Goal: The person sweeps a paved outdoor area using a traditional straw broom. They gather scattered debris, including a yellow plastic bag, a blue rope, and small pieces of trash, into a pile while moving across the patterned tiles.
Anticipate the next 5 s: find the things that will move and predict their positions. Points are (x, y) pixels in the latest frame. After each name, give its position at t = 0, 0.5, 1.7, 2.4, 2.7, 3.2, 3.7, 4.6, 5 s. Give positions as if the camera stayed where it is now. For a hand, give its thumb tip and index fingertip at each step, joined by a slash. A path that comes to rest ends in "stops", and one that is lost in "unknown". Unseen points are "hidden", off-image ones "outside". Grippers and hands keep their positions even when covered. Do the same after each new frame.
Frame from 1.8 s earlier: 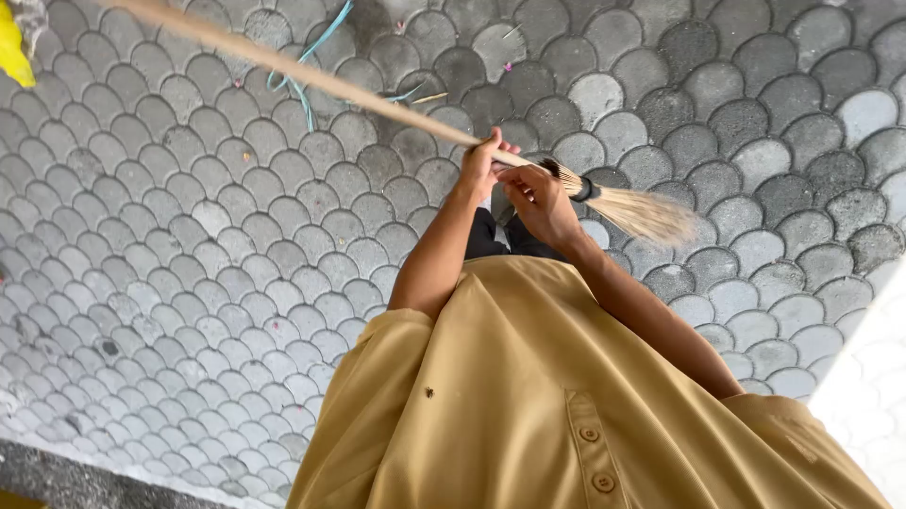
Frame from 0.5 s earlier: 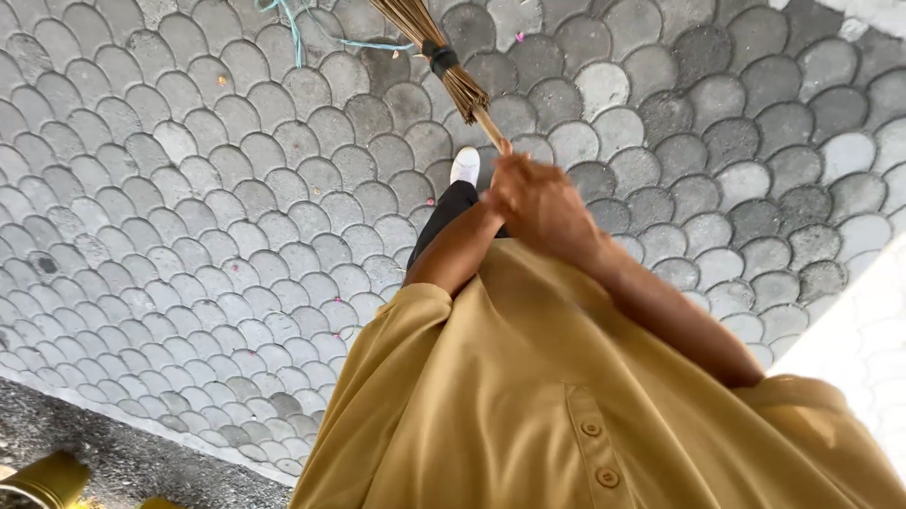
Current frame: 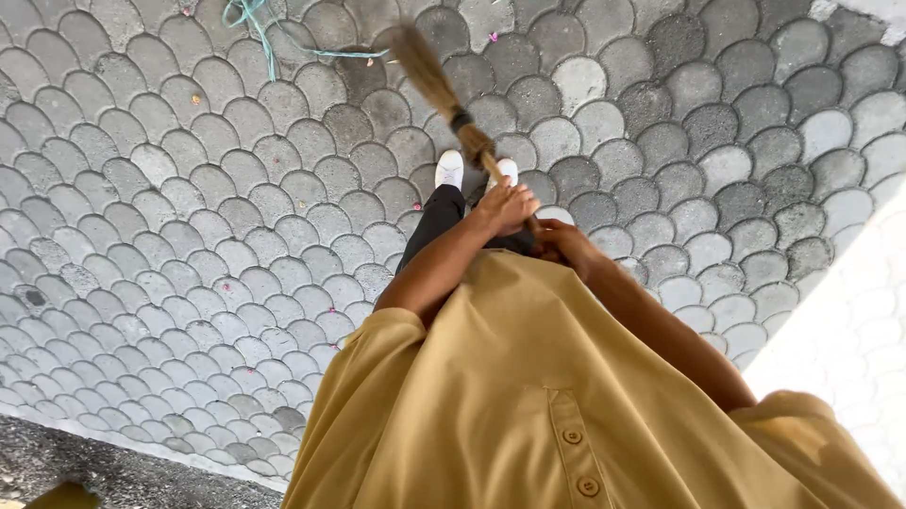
straw broom with wooden handle: (494, 171) (648, 197) (458, 77) outside outside outside outside outside outside
left hand: (519, 218)/(527, 207) (598, 262)/(590, 256) (493, 107)/(478, 116) outside outside outside outside outside outside
right hand: (537, 236)/(535, 223) (651, 231)/(648, 228) (515, 102)/(507, 107) outside outside outside outside outside outside

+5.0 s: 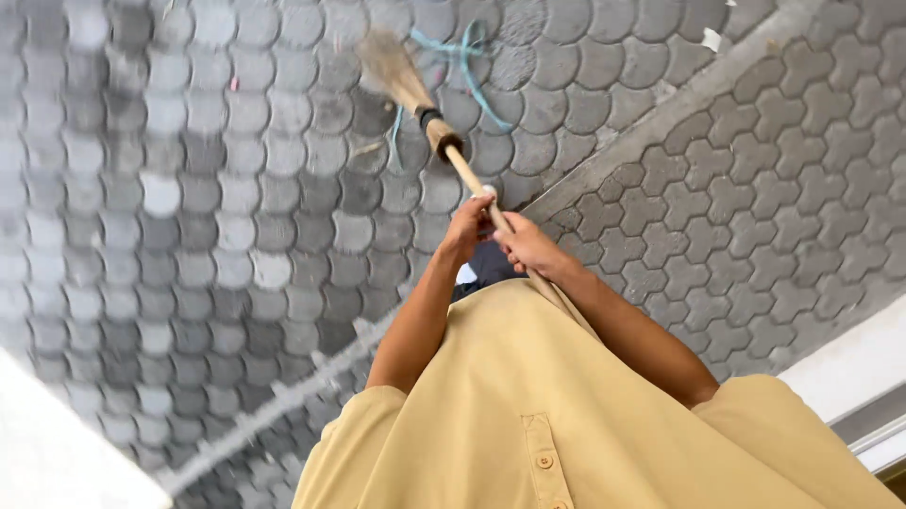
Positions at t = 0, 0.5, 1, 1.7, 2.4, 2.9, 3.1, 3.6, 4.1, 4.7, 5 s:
straw broom with wooden handle: (467, 175) (476, 219) (494, 246) (576, 140) (390, 236) (438, 92) (342, 147) (359, 136) (336, 45) (242, 166) outside
blue rope: (462, 59) (462, 59) (462, 59) outside outside stops
left hand: (490, 195)/(489, 203) (476, 269)/(480, 265) (519, 258)/(518, 260) (551, 206)/(555, 205) (411, 246)/(418, 246) (424, 166)/(432, 167) (383, 156)/(399, 153) (361, 145)/(378, 149) (377, 56)/(392, 75) (260, 158)/(273, 166) (281, 84)/(290, 90)
right hand: (497, 233)/(497, 220) (515, 247)/(520, 249) (530, 267)/(534, 265) (619, 175)/(638, 172) (413, 246)/(408, 244) (464, 103)/(454, 111) (377, 148)/(375, 158) (383, 135)/(384, 134) (374, 54)/(372, 60) (266, 170)/(278, 171) (312, 18)/(323, 18)

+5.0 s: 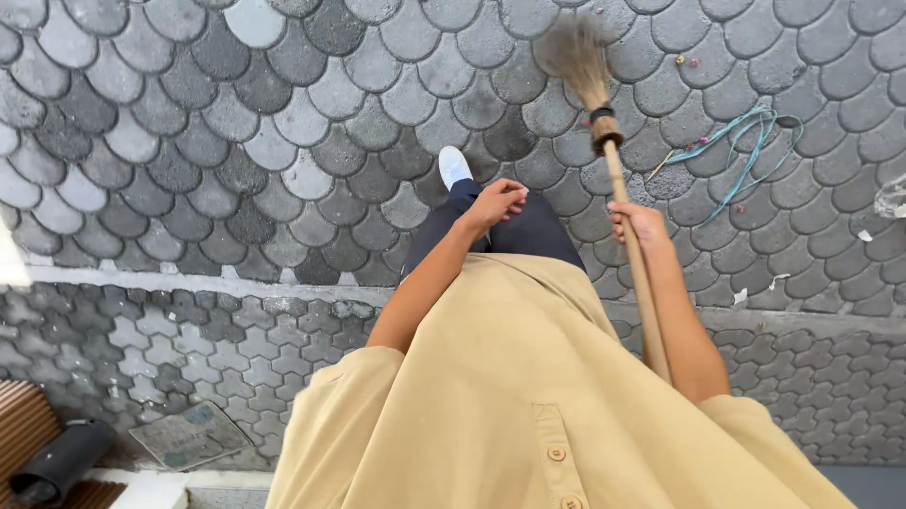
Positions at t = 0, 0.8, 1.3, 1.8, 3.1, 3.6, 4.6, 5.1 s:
straw broom with wooden handle: (616, 173) (421, 101) (652, 28) (444, 53) (570, 34) outside outside outside
left hand: (528, 192)/(524, 189) (491, 109)/(487, 121) (674, 90)/(654, 99) (483, 87)/(470, 98) (589, 97)/(576, 103) (662, 33)/(629, 47) outside outside
right hand: (611, 205)/(616, 207) (445, 137)/(446, 146) (668, 68)/(674, 72) (479, 90)/(479, 91) (612, 59)/(619, 63) (635, 39)/(642, 42) outside outside

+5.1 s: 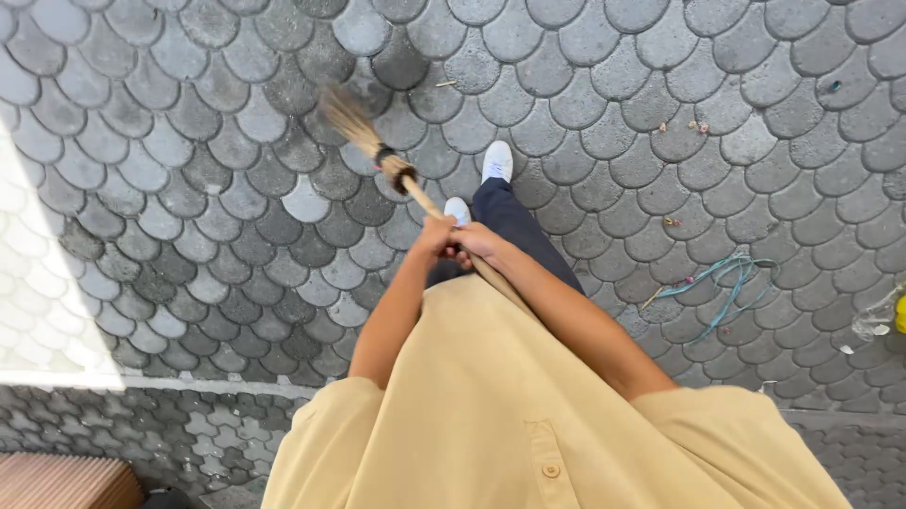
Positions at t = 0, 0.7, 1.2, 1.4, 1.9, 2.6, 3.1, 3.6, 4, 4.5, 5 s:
straw broom with wooden handle: (423, 201) (521, 144) (328, 157) (439, 138) (406, 89) (554, 68) (375, 18) (81, 79) outside outside outside
left hand: (456, 220)/(448, 224) (559, 187)/(542, 186) (387, 150)/(393, 165) (494, 154)/(491, 164) (459, 133)/(461, 146) (601, 143)/(586, 146) (442, 57)/(437, 70) (132, 81)/(132, 92) outside outside outside
right hand: (447, 239)/(445, 240) (540, 209)/(547, 204) (371, 189)/(363, 185) (470, 181)/(469, 178) (431, 141)/(431, 134) (559, 112)/(566, 114) (400, 61)/(404, 52) (121, 88)/(134, 80) outside outside outside

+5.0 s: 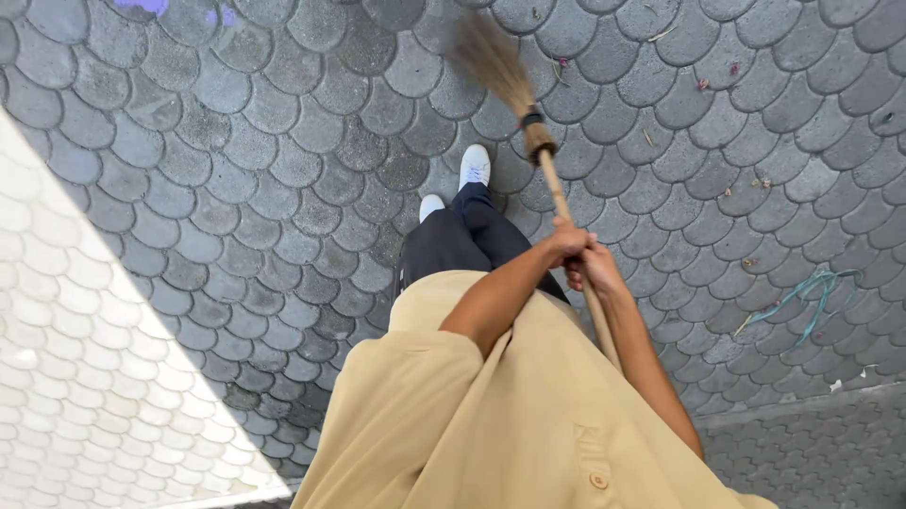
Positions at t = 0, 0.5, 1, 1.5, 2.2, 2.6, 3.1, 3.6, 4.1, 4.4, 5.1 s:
straw broom with wooden handle: (553, 184) (451, 118) (315, 101) (424, 0) outside outside outside outside outside outside outside
left hand: (569, 241)/(553, 234) (492, 162)/(493, 161) (349, 117)/(365, 130) (437, 58)/(450, 74) (447, 27)/(431, 43) outside outside outside outside outside outside
right hand: (578, 240)/(573, 248) (479, 181)/(473, 178) (346, 137)/(347, 121) (439, 63)/(434, 73) outside/(438, 4) outside outside/(210, 2) outside outside outside outside

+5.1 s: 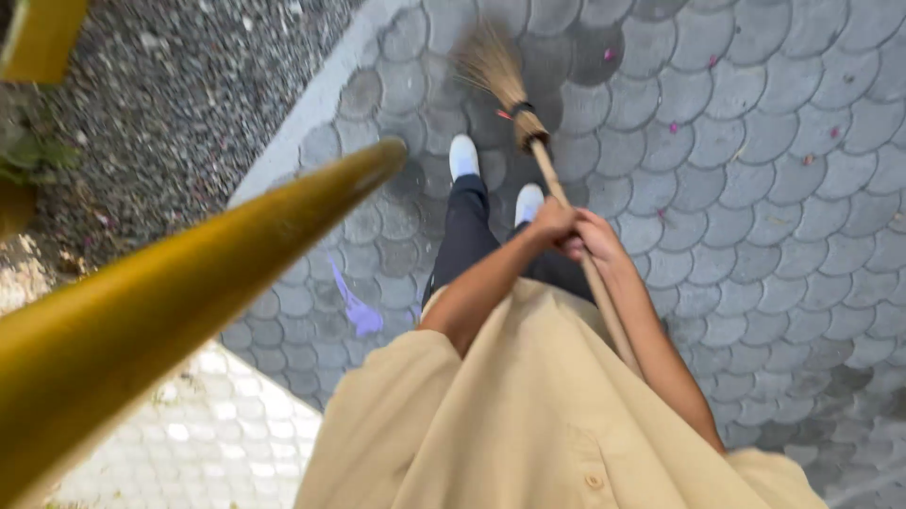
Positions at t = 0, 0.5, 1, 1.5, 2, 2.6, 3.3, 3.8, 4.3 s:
straw broom with wooden handle: (549, 174) (514, 118) (675, 110) (623, 32) outside outside (447, 119) outside outside
left hand: (583, 216)/(566, 213) (544, 172)/(535, 169) (691, 173)/(676, 183) (651, 106)/(634, 100) (613, 61)/(590, 51) (669, 30)/(677, 3) (369, 98)/(386, 112) outside outside
right hand: (571, 226)/(569, 208) (526, 190)/(530, 163) (677, 173)/(679, 154) (633, 113)/(629, 86) (599, 51)/(581, 28) (644, 27)/(666, 25) (380, 72)/(398, 96) outside outside

